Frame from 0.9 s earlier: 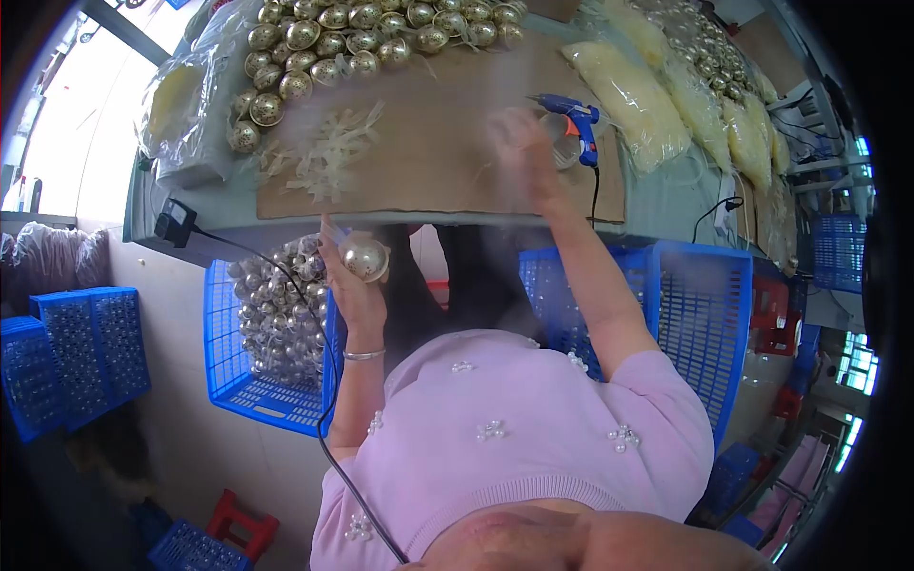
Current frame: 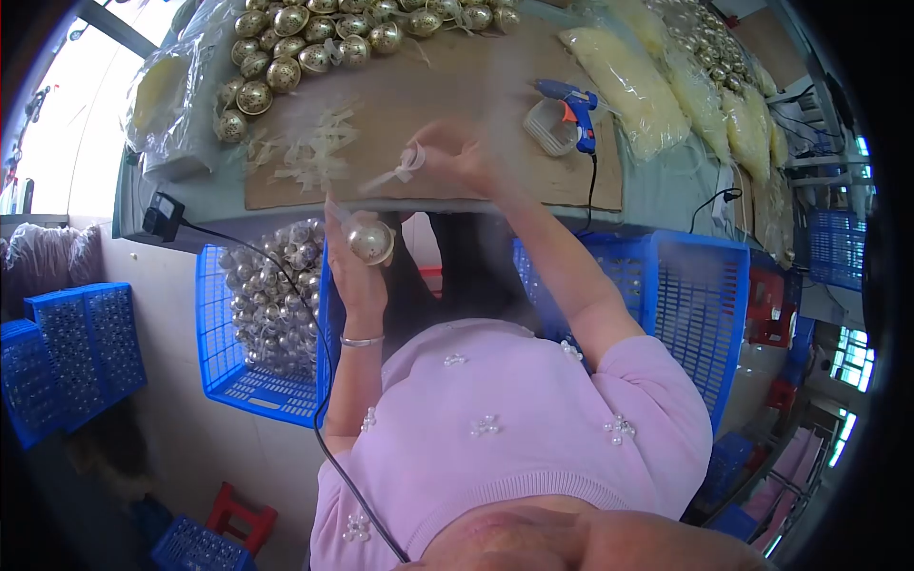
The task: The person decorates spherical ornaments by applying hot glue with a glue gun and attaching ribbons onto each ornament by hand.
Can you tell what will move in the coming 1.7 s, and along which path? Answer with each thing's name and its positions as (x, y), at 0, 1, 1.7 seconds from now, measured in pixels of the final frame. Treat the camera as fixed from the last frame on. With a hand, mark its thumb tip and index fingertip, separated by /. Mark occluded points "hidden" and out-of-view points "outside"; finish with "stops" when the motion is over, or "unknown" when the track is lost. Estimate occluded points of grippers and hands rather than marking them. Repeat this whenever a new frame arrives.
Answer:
gold ball ornament: (370, 241) (416, 230) (413, 240)
sheer cream ribbon bow: (407, 163) (411, 213) (410, 226)
left hand: (328, 223)/(332, 192) (398, 206)/(376, 174) (395, 213)/(375, 180)
right hand: (419, 150)/(415, 148) (424, 215)/(429, 210) (420, 217)/(425, 214)

